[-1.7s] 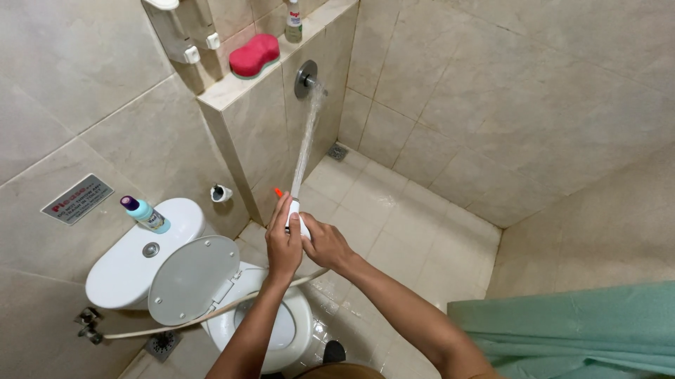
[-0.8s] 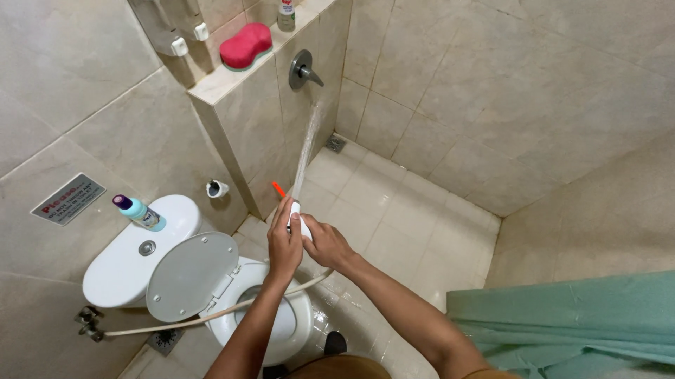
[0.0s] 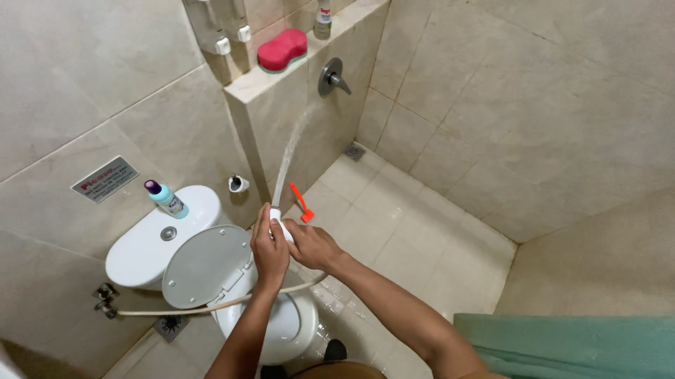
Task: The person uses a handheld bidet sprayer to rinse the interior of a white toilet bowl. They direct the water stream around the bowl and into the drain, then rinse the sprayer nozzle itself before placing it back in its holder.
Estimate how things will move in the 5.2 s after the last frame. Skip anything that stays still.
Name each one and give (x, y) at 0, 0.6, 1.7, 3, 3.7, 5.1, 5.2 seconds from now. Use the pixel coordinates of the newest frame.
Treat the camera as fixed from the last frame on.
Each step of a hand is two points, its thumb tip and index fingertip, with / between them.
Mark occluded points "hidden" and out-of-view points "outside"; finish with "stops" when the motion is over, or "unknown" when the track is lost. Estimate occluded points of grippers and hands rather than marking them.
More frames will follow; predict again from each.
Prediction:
white handheld bidet sprayer: (278, 222) (256, 229) (249, 229) (258, 226) (268, 222) (271, 234) (270, 241)
left hand: (273, 221)/(268, 205) (249, 228)/(244, 212) (241, 229)/(237, 212) (249, 226)/(245, 208) (259, 220)/(254, 201) (265, 231)/(261, 216) (264, 240)/(260, 225)
right hand: (284, 240)/(285, 223) (265, 248)/(262, 229) (258, 250)/(258, 232) (269, 247)/(264, 226) (276, 240)/(271, 217) (278, 250)/(274, 228) (279, 259)/(272, 241)

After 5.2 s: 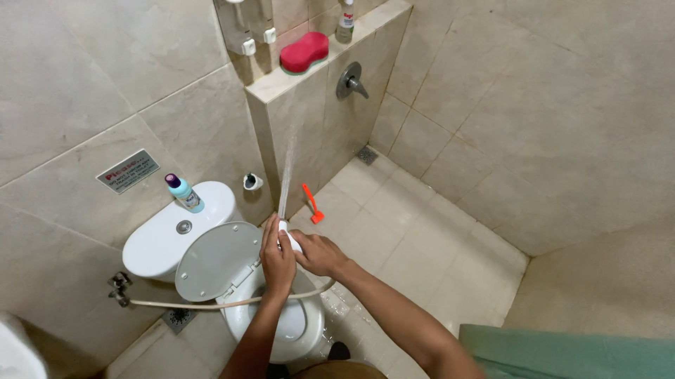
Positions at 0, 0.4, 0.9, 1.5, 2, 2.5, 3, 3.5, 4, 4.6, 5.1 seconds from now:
white handheld bidet sprayer: (286, 234) (283, 242) (284, 248) (272, 257) (273, 256) (274, 266) (270, 270) (265, 269) (276, 264) (291, 269) (292, 308)
left hand: (281, 232)/(278, 218) (278, 240)/(274, 227) (279, 246)/(276, 235) (268, 256)/(264, 244) (268, 253)/(265, 241) (269, 265)/(265, 254) (266, 271)/(263, 260) (260, 267)/(255, 255) (272, 258)/(267, 246) (291, 273)/(281, 253) (289, 299)/(293, 290)
right hand: (293, 252)/(288, 234) (289, 259)/(289, 247) (289, 264)/(293, 255) (278, 270)/(282, 260) (278, 269)/(281, 258) (283, 283)/(282, 270) (279, 288)/(276, 275) (274, 282)/(271, 267) (279, 279)/(278, 264) (288, 278)/(285, 273) (287, 310)/(279, 309)

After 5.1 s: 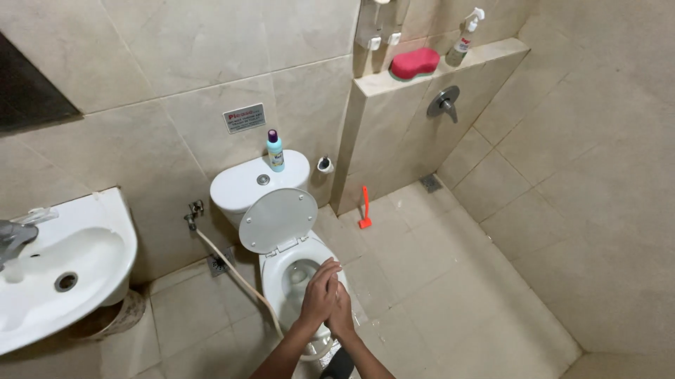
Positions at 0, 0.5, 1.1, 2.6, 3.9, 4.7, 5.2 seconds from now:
white handheld bidet sprayer: (332, 284) (291, 321) (277, 319) (284, 315) (285, 308) (281, 326) (277, 326)
left hand: (334, 274)/(339, 269) (291, 314)/(298, 301) (276, 315)/(279, 301) (283, 311)/(288, 299) (284, 306)/(290, 292) (282, 322)/(286, 312) (278, 321)/(281, 311)
right hand: (327, 285)/(319, 282) (288, 325)/(281, 320) (276, 327)/(269, 324) (277, 325)/(278, 313) (278, 319)/(278, 309) (278, 334)/(271, 332) (275, 333)/(266, 331)

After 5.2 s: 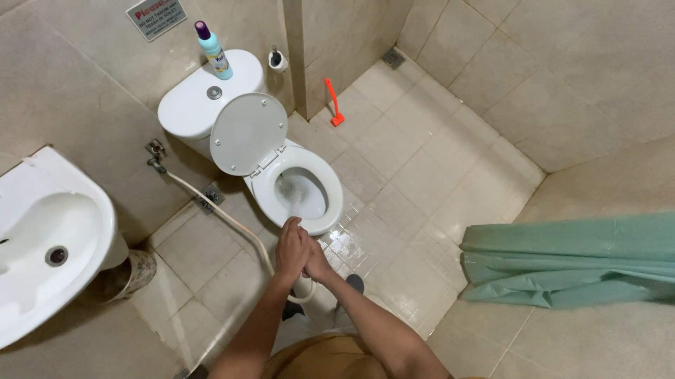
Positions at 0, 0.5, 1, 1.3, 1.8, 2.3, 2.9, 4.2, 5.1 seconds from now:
white handheld bidet sprayer: (299, 234) (299, 231) (299, 229) (305, 238) (306, 234) (295, 220) (276, 206) (256, 230) (271, 244)
left hand: (299, 228)/(298, 220) (298, 225)/(298, 215) (299, 226)/(301, 214) (305, 233)/(305, 223) (306, 230)/(305, 219) (297, 221)/(294, 206) (276, 212)/(276, 193) (257, 225)/(246, 215) (268, 239)/(261, 228)
right hand: (300, 239)/(291, 241) (299, 235)/(290, 235) (299, 237)/(291, 241) (306, 243)/(297, 249) (306, 241)/(298, 246) (294, 232)/(289, 233) (276, 219)/(270, 219) (267, 246)/(264, 221) (280, 259)/(279, 243)

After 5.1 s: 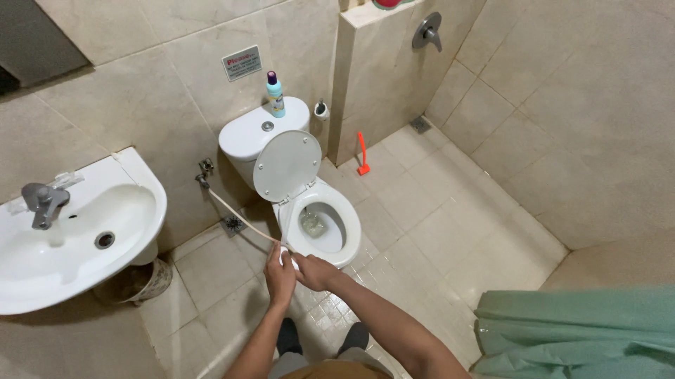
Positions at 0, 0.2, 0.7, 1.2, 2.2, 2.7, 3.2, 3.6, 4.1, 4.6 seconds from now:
white handheld bidet sprayer: (286, 257) (288, 251) (317, 244) (340, 233) (374, 237) (378, 228) (378, 227) (385, 229) (395, 236) (399, 241)
left hand: (284, 251)/(279, 241) (285, 244)/(282, 233) (314, 237)/(311, 226) (338, 227)/(336, 214) (372, 228)/(373, 218) (376, 220)/(377, 209) (376, 219)/(377, 208) (385, 221)/(387, 209) (394, 228)/(398, 218) (400, 231)/(403, 222)
right hand: (292, 271)/(293, 258) (292, 265)/(294, 255) (318, 257)/(324, 247) (341, 248)/(349, 239) (371, 249)/(377, 240) (374, 242)/(380, 233) (374, 241)/(379, 232) (379, 243)/(385, 232) (388, 250)/(395, 240) (393, 250)/(399, 243)

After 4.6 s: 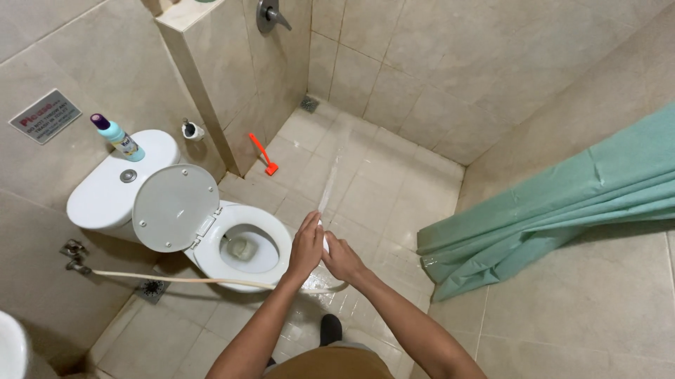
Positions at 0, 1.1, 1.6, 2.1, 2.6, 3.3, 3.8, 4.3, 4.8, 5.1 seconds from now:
white handheld bidet sprayer: (322, 235) (342, 245) (348, 249) (360, 252) (363, 258) (358, 259) (346, 257) (272, 257) (293, 248) (328, 249)
left hand: (318, 225)/(319, 215) (339, 233)/(341, 225) (347, 236)/(349, 227) (360, 239)/(363, 229) (363, 246)/(369, 237) (360, 249)/(364, 239) (346, 248)/(349, 237) (269, 251)/(266, 238) (289, 241)/(289, 229) (326, 241)/(327, 230)
right hand: (319, 247)/(323, 237) (337, 253)/(342, 248) (343, 256)/(346, 250) (351, 259)/(354, 250) (354, 263)/(356, 257) (350, 265)/(353, 253) (340, 266)/(341, 256) (274, 271)/(276, 258) (293, 263)/(298, 249) (325, 260)/(328, 251)

